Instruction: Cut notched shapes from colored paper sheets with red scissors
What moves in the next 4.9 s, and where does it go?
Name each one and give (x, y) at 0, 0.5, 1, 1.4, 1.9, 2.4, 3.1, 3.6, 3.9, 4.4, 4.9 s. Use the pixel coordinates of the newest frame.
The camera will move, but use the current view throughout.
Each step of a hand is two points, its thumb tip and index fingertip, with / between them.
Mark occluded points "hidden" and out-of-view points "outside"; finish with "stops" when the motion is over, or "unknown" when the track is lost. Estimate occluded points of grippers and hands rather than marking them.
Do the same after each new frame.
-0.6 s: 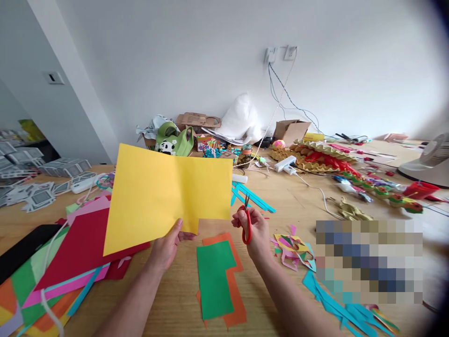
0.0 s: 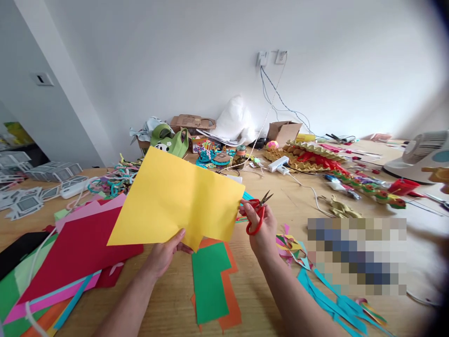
yellow paper sheet: (179, 200) (182, 201) (168, 200) (157, 199) (150, 200) (153, 203) (154, 202) (164, 202) (184, 201) (187, 202) (187, 205)
red scissors: (257, 211) (260, 211) (261, 210) (229, 229) (222, 236) (222, 237) (221, 237) (245, 223) (250, 218) (262, 214) (266, 212)
right hand: (246, 205)/(250, 204) (248, 205)/(257, 206) (252, 203)/(257, 206) (221, 218)/(224, 228) (214, 224)/(217, 234) (213, 225)/(218, 235) (210, 228)/(217, 238) (240, 212)/(230, 217) (237, 212)/(242, 211) (251, 207)/(258, 208) (255, 205)/(264, 205)

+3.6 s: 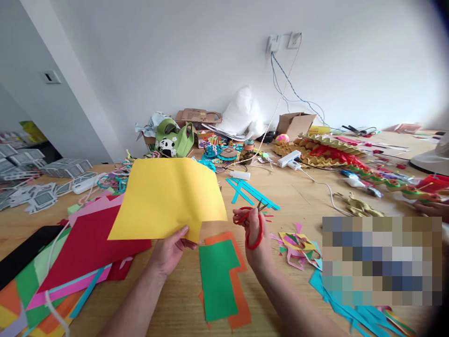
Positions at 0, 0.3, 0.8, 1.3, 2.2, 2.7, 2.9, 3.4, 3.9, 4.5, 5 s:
yellow paper sheet: (170, 199) (191, 198) (193, 199) (194, 202) (196, 204) (197, 204) (197, 204) (197, 203) (198, 204) (194, 204) (186, 199)
red scissors: (255, 222) (260, 217) (274, 212) (278, 211) (281, 210) (282, 210) (283, 211) (284, 211) (285, 210) (283, 211) (274, 214)
left hand: (191, 228)/(191, 223) (199, 235)/(199, 230) (200, 234)/(198, 229) (200, 238)/(199, 237) (202, 239)/(202, 242) (202, 239)/(203, 244) (203, 239)/(203, 251) (202, 238)/(203, 249) (202, 238)/(203, 249) (201, 236)/(202, 246) (197, 232)/(197, 234)
right hand: (249, 210)/(238, 215) (246, 210)/(251, 209) (261, 205)/(269, 206) (266, 203)/(275, 203) (270, 203)/(277, 202) (271, 202)/(278, 202) (271, 202)/(278, 201) (272, 201)/(280, 202) (272, 201)/(280, 201) (271, 201)/(277, 201) (262, 204)/(267, 202)

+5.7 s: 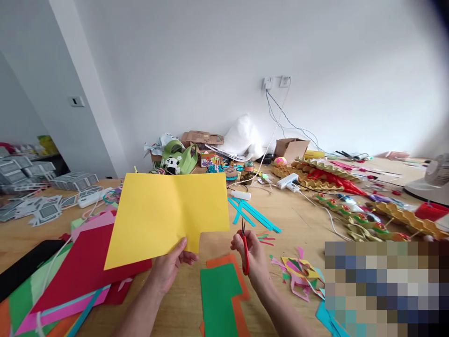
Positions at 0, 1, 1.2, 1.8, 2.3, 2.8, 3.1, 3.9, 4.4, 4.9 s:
red scissors: (244, 246) (235, 254) stops
left hand: (189, 240)/(188, 243) (190, 239)/(189, 242) (191, 239)/(192, 244) (194, 242)/(195, 245) stops
right hand: (235, 234)/(238, 239) (225, 241)/(233, 253) (223, 243)/(231, 254) (225, 241)/(233, 253) (226, 240)/(234, 254) stops

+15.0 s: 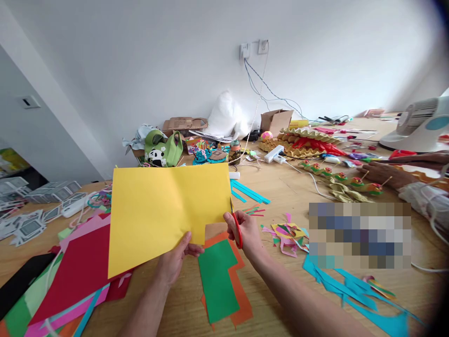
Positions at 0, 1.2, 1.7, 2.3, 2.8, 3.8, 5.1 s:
yellow paper sheet: (172, 210) (172, 210) (171, 211) (172, 210) (174, 211) (163, 209) (167, 209)
left hand: (194, 233)/(197, 241) (194, 233)/(196, 240) (194, 233)/(197, 242) (193, 234)/(195, 240) (195, 234)/(195, 239) (189, 230)/(191, 236) (190, 231)/(188, 232)
right hand: (223, 213)/(233, 226) (223, 213)/(235, 226) (223, 213)/(233, 226) (224, 212)/(231, 225) (224, 212)/(232, 223) (218, 217)/(225, 231) (218, 215)/(227, 232)

